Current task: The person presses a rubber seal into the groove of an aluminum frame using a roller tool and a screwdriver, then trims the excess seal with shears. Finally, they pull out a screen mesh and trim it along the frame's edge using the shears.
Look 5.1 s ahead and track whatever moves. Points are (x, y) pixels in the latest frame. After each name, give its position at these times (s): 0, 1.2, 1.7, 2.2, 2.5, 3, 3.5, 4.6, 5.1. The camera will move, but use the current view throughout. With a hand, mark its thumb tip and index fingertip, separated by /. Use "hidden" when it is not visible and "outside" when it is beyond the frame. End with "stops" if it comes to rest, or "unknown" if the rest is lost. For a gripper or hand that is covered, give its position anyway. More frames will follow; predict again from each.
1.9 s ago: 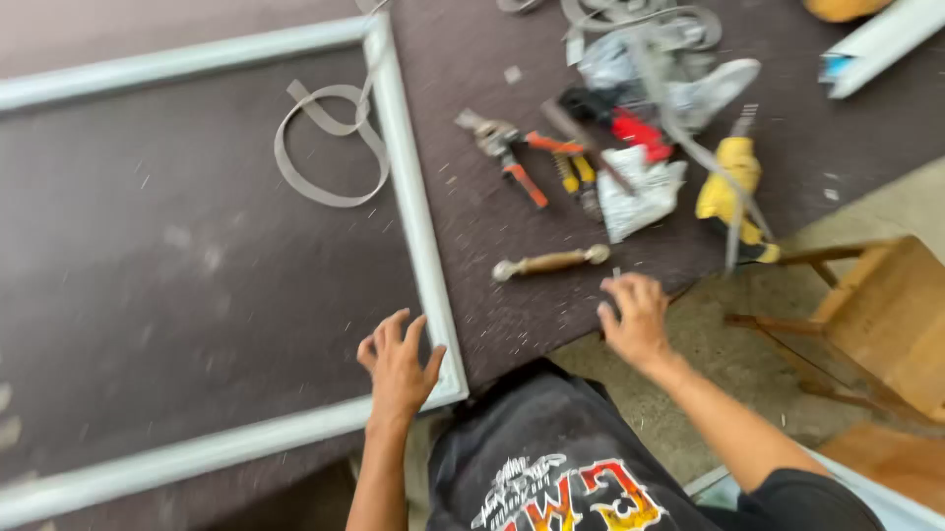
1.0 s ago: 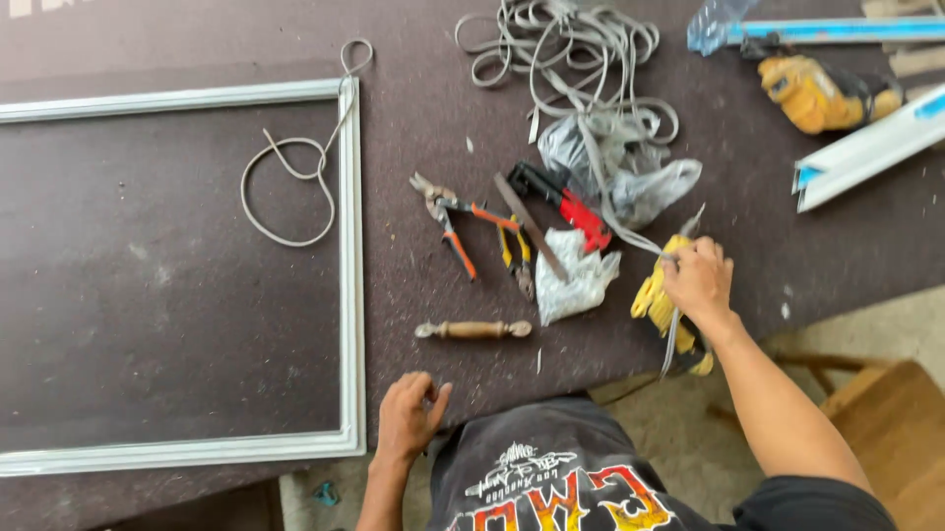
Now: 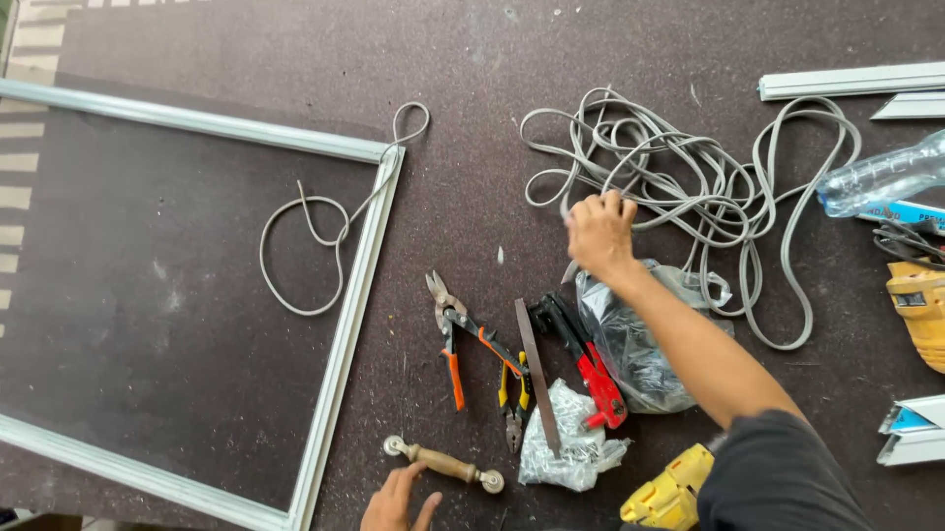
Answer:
grey rubber seal strip: (579, 221) outside outside outside outside outside outside hidden hidden
left hand: (437, 497)/(423, 460) outside unknown
right hand: (568, 219)/(577, 217) outside unknown

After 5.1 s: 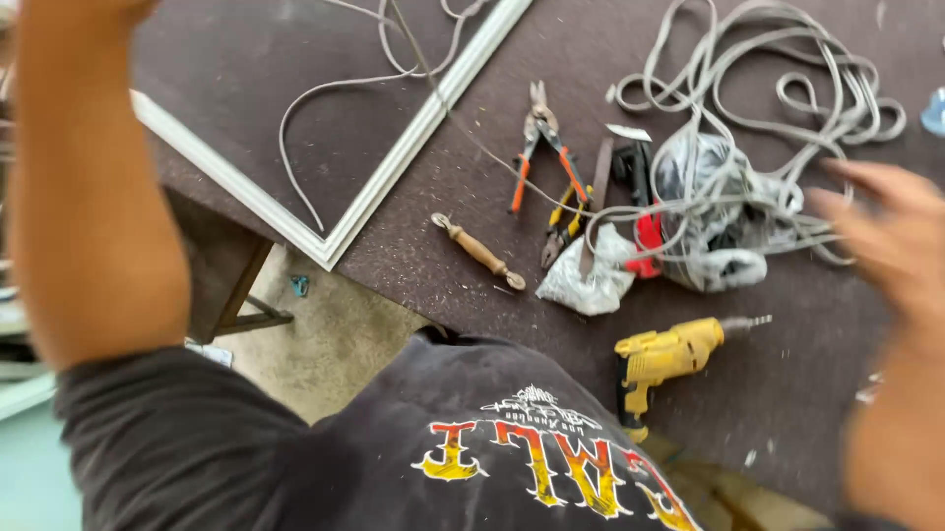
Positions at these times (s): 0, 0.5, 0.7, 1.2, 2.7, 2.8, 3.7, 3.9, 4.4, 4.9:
grey rubber seal strip: hidden hidden (423, 138) (345, 150) (403, 254) (403, 267) (397, 190) (403, 197) (382, 185) (374, 214)

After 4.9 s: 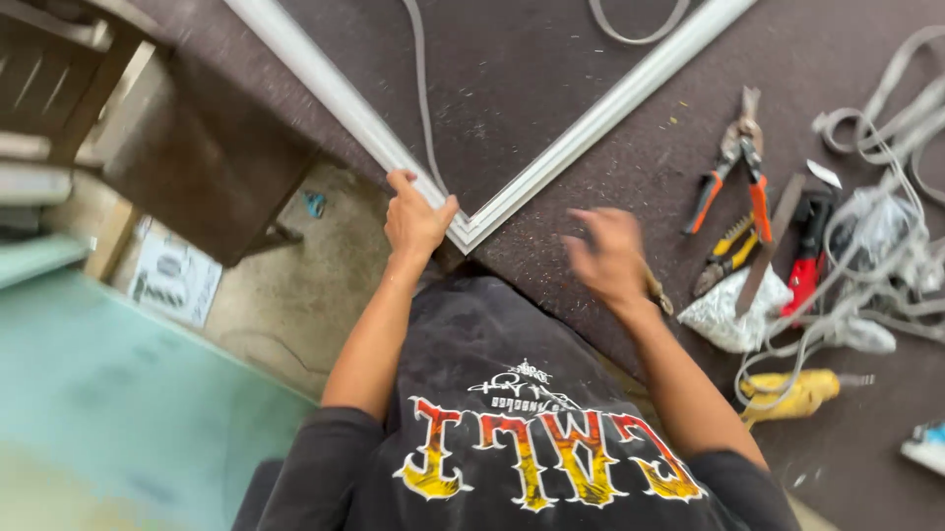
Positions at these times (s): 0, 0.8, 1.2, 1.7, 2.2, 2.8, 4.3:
grey rubber seal strip: (422, 96) (403, 81) (395, 86) (390, 86) (401, 83) (407, 90) (409, 121)
wooden-handled roller tool: (650, 285) (457, 189) (481, 200) (491, 209) (488, 202) (495, 200) (516, 243)
left hand: (452, 198)/(405, 174) (443, 186)/(383, 167) (439, 184)/(384, 172) (435, 185)/(380, 169) (441, 192)/(395, 160) (447, 187)/(408, 166) (386, 86)/(377, 77)
right hand: (568, 241)/(575, 213) (457, 199)/(463, 196) (473, 180)/(485, 195) (468, 197)/(491, 211) (470, 200)/(494, 196) (474, 193)/(496, 187) (495, 238)/(513, 235)

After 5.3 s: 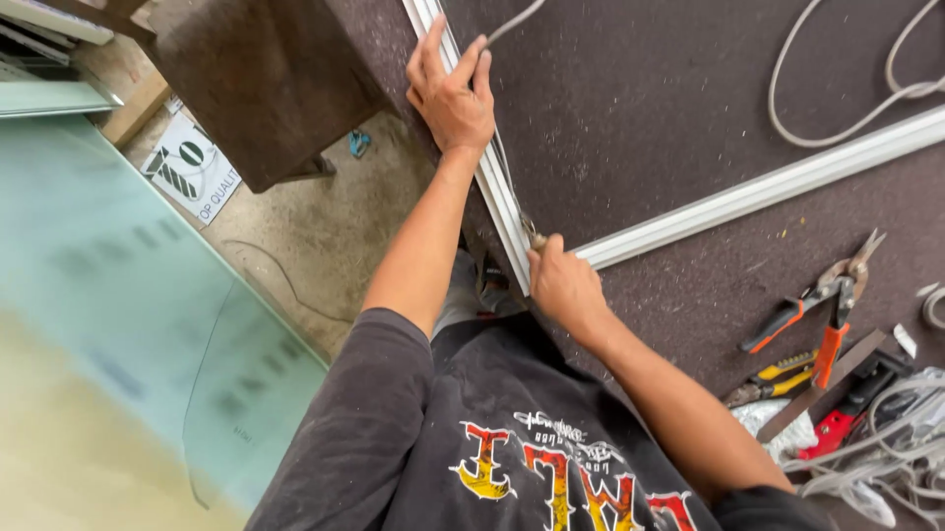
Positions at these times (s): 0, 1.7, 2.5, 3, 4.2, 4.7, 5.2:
grey rubber seal strip: (492, 89) hidden (481, 67) (480, 70) (475, 78) hidden hidden
wooden-handled roller tool: (555, 265) (548, 241) (552, 228) (549, 221) (570, 273) (596, 278) (654, 327)
aluminum screen frame: (672, 74) (672, 74) (672, 74) (672, 74) (672, 74) (633, 39) (646, 22)
right hand: (529, 239)/(548, 240) (525, 221)/(542, 227) (524, 207)/(545, 217) (517, 189)/(540, 200) (545, 252)/(571, 262) (562, 255)/(599, 259) (616, 304)/(652, 326)

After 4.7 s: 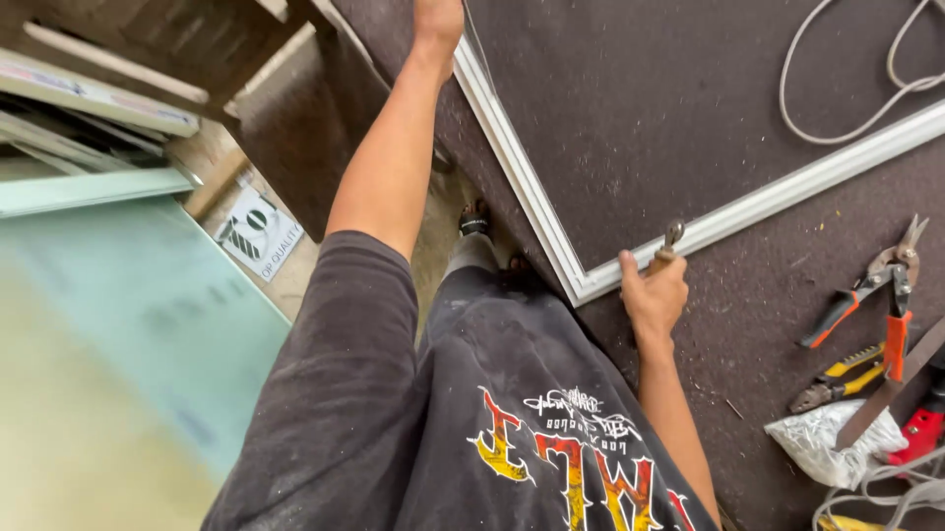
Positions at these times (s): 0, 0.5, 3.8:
wooden-handled roller tool: (659, 273) (724, 321) (511, 74)
aluminum screen frame: (672, 66) (678, 46) outside
right hand: (623, 251)/(660, 256) (682, 300)/(722, 322) (486, 65)/(510, 75)

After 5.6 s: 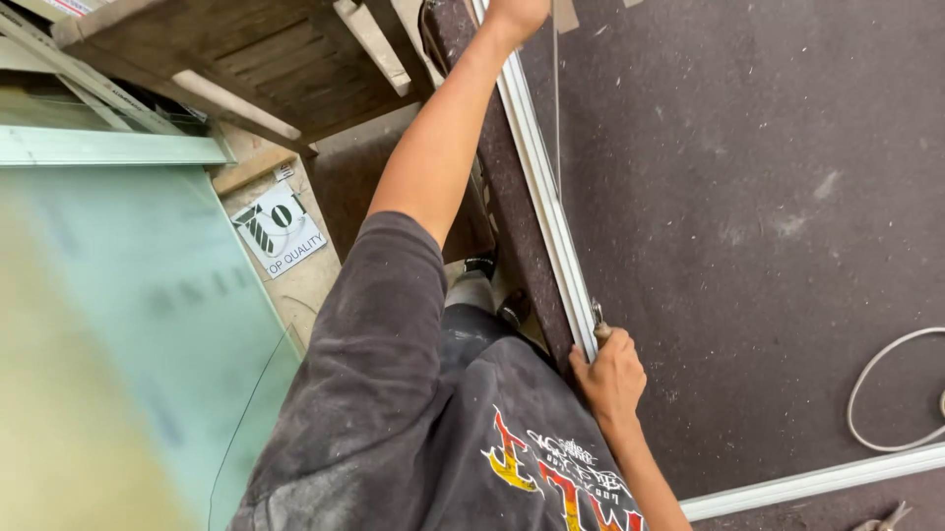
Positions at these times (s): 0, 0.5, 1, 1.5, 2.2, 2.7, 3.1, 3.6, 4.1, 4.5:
grey rubber seal strip: hidden (509, 79) (500, 102) (495, 90) (489, 72) (485, 58) (476, 37) (497, 19) (517, 31) (517, 31)
wooden-handled roller tool: (607, 348) (619, 372) (587, 278) (587, 275) (536, 176) (529, 149) (525, 150) (569, 279) (541, 146) (504, 62)
right hand: (575, 346)/(604, 333) (589, 367)/(618, 357) (571, 259)/(579, 270) (561, 250)/(581, 258) (515, 165)/(537, 179) (504, 139)/(527, 149) (499, 129)/(524, 139) (547, 247)/(564, 265) (527, 119)/(519, 136) (480, 35)/(500, 67)

